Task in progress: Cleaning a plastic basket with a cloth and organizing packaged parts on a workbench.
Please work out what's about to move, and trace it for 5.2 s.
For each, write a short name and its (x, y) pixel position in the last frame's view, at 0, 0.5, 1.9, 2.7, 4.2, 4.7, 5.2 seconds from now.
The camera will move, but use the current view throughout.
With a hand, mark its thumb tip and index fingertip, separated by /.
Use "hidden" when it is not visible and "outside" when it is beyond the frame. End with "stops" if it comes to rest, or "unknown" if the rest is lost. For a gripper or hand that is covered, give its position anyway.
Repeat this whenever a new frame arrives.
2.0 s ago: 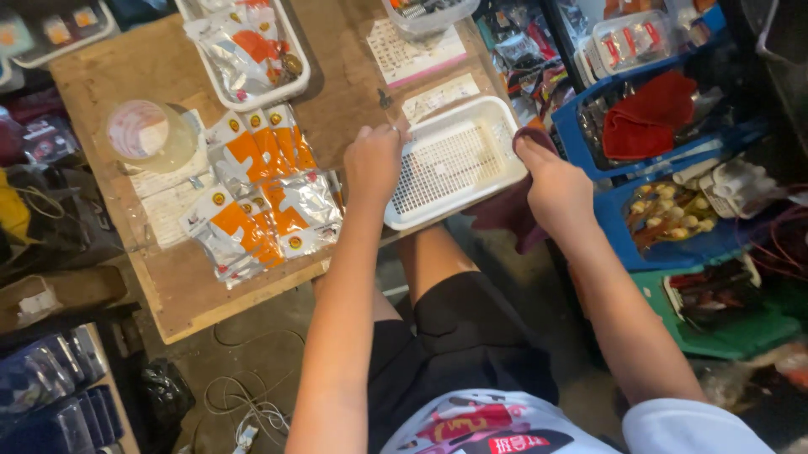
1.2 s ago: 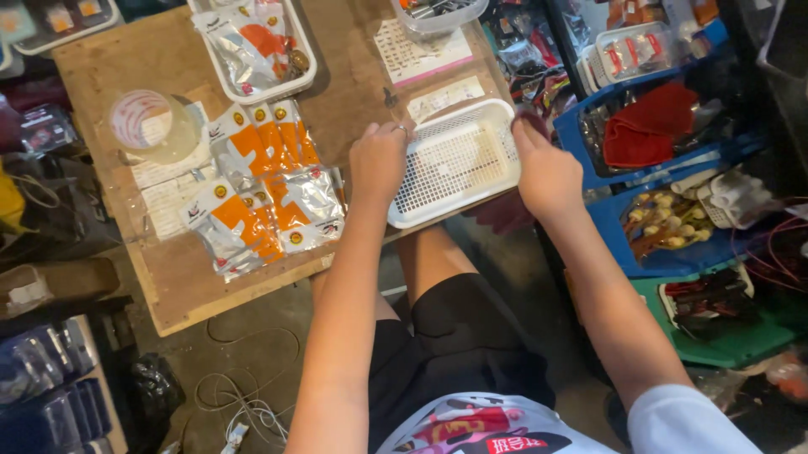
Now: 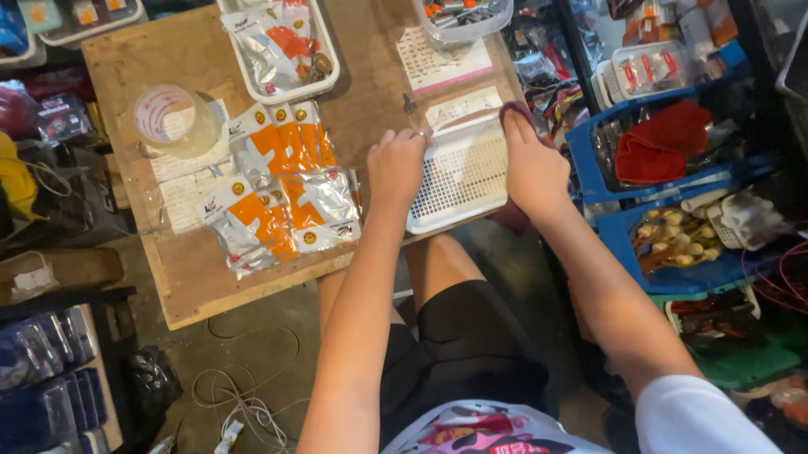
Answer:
maroon cloth: (530, 149) (530, 146) (533, 155) (521, 153) (531, 181) (526, 186) (510, 182)
left hand: (430, 141)/(429, 141) (432, 140)/(428, 143) (378, 129)/(381, 120) (382, 129)/(384, 116) (386, 132)/(394, 131) stops
right hand: (524, 158)/(508, 114) (522, 158)/(505, 112) (515, 157)/(497, 112) (477, 161)/(450, 130) (468, 128)/(465, 119) (483, 143)/(475, 102) (440, 162)/(425, 119)

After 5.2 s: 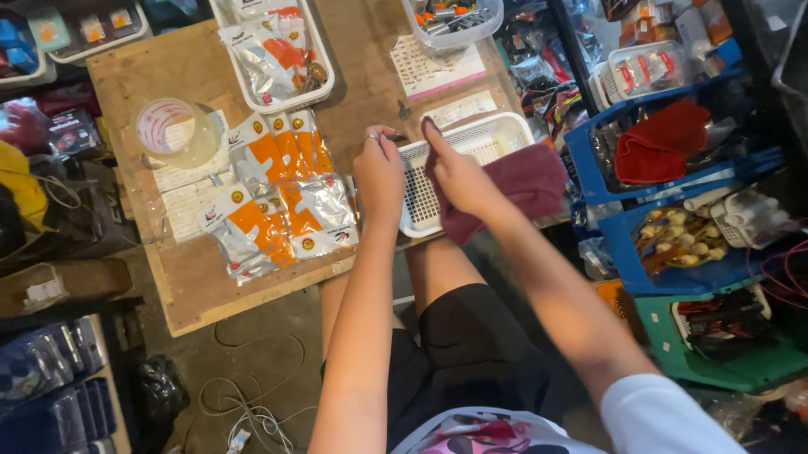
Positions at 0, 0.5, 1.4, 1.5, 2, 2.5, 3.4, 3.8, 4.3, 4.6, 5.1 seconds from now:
white perforated plastic basket: (462, 174) (461, 177) (461, 174) (461, 175) (460, 176) (461, 172) (463, 150) (461, 173) (466, 170) (466, 174) (467, 177)
maroon cloth: (508, 185) (519, 184) (526, 179) (523, 183) (515, 188) (519, 177) (505, 161) (520, 165) (504, 172) (513, 173) (534, 168)
left hand: (382, 137)/(393, 135) (381, 139)/(392, 137) (370, 143)/(379, 134) (369, 144)/(376, 134) (369, 145)/(375, 134) (368, 145)/(376, 132) (364, 146)/(373, 135) (372, 144)/(381, 137) (396, 149)/(393, 125) stops
right hand: (438, 167)/(423, 125) (471, 158)/(454, 116) (483, 162)/(471, 119) (479, 165)/(465, 122) (463, 166)/(445, 129) (493, 136)/(480, 103) (406, 178)/(383, 144) (472, 155)/(458, 115) (429, 182)/(409, 143) (453, 179)/(434, 138) (518, 153)/(525, 114)

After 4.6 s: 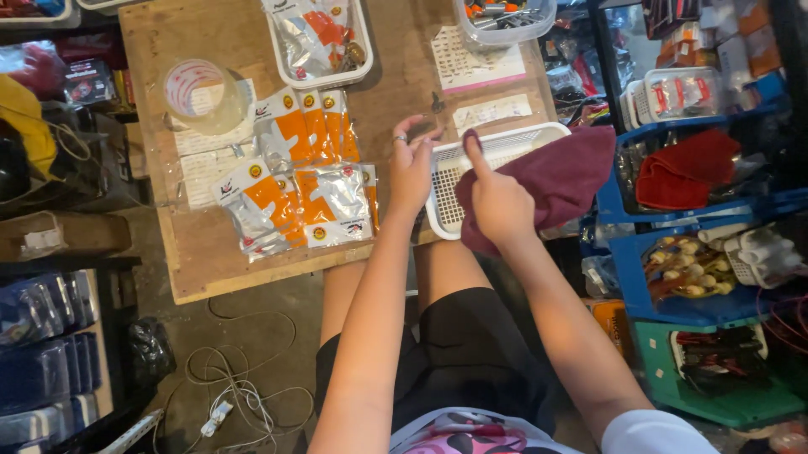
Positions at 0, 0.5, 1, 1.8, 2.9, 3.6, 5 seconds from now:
white perforated plastic basket: (495, 178) (495, 181) (496, 182) (499, 182) (497, 187) (504, 191) (504, 194)
maroon cloth: (544, 183) (563, 180) (568, 180) (567, 181) (563, 184) (559, 205) (558, 206)
right hand: (482, 180)/(469, 137) (549, 163)/(562, 124) (548, 169)/(573, 134) (541, 171)/(558, 131) (529, 181)/(546, 153) (537, 187)/(555, 166) (537, 187)/(565, 161)

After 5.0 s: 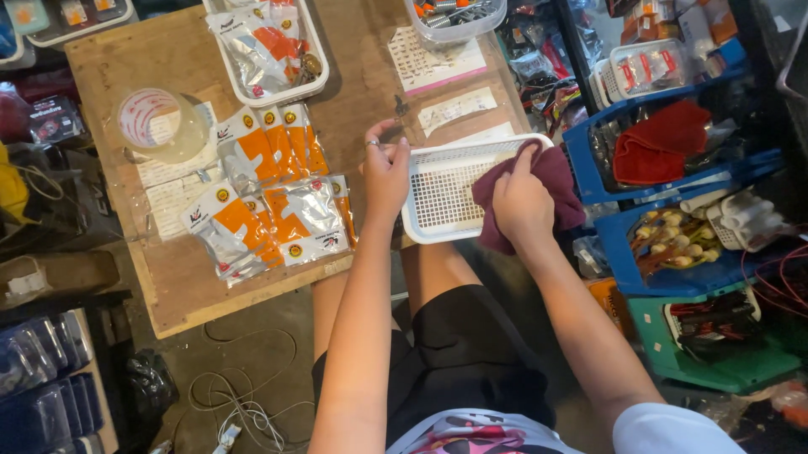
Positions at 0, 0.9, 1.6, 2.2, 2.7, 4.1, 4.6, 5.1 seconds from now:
white perforated plastic basket: (476, 189) (478, 189) (478, 188) (477, 189) (475, 186) (483, 177) (477, 171) (485, 171)
maroon cloth: (533, 194) (531, 198) (529, 198) (530, 198) (527, 193) (531, 185) (499, 183) (512, 180)
left hand: (402, 143)/(391, 125) (407, 141)/(388, 123) (408, 140)/(390, 123) (406, 140)/(389, 123) (391, 140)/(394, 126) (409, 147)/(410, 136) (396, 147)/(394, 124) (406, 153)/(399, 127)
right hand: (509, 177)/(535, 147) (514, 187)/(545, 155) (514, 182)/(541, 153) (512, 183)/(543, 152) (501, 175)/(505, 129) (477, 176)/(475, 132) (414, 185)/(386, 135) (443, 170)/(429, 120)

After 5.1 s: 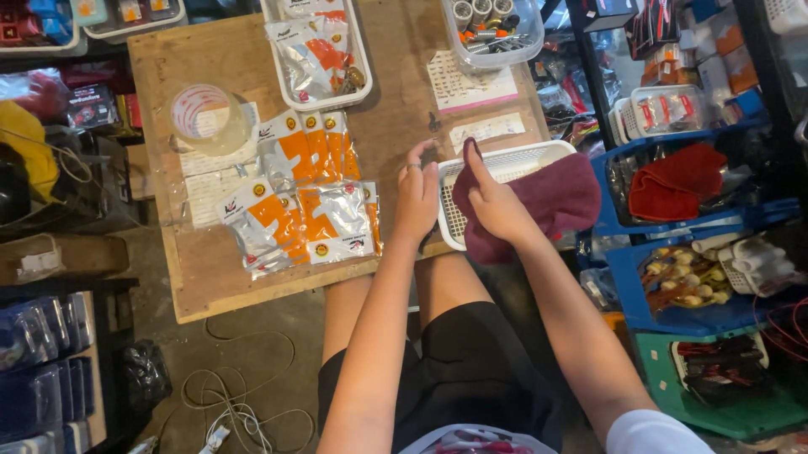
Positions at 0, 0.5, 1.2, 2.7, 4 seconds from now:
maroon cloth: (535, 204) (538, 198) (536, 202) (532, 227) (533, 230)
left hand: (434, 169)/(430, 144) (442, 210)/(425, 165) (439, 211)/(429, 165) (441, 207)/(437, 183) (443, 199)/(430, 178)
right hand: (469, 188)/(460, 140) (490, 185)/(482, 139) (476, 194)/(466, 145) (453, 207)/(427, 172) (497, 200)/(484, 159)

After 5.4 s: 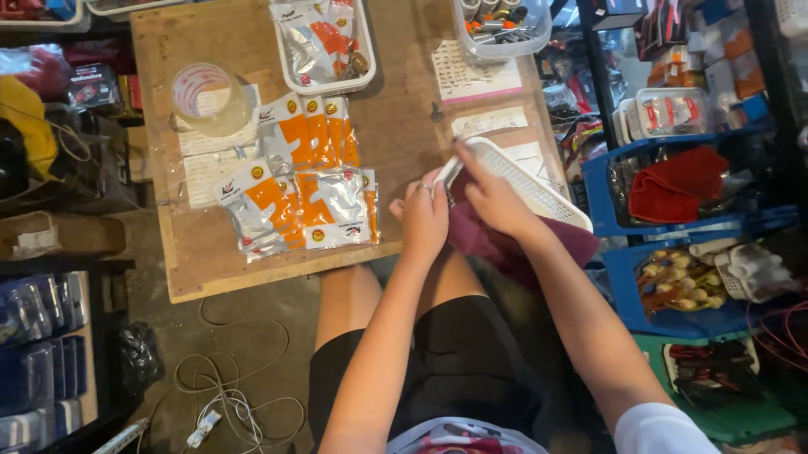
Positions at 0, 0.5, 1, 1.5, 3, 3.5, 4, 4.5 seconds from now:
white perforated plastic basket: (511, 202) (510, 202) (513, 209) (512, 212) (501, 216) (495, 215) (489, 217) (479, 219)
maroon cloth: (511, 237) (505, 238) (511, 251) (507, 253) (497, 269) (497, 266) (504, 262) (506, 264)
left hand: (443, 185)/(443, 171) (465, 204)/(440, 174) (463, 206)/(445, 177) (459, 207)/(445, 184) (447, 206)/(439, 186) (441, 206)/(432, 185) (444, 198)/(431, 194) (432, 214)/(422, 188)
right hand: (466, 189)/(449, 142) (481, 179)/(476, 127) (486, 211)/(492, 171) (486, 201)/(493, 167) (493, 204)/(487, 166) (485, 194)/(487, 149) (493, 195)/(487, 168) (459, 210)/(458, 182)

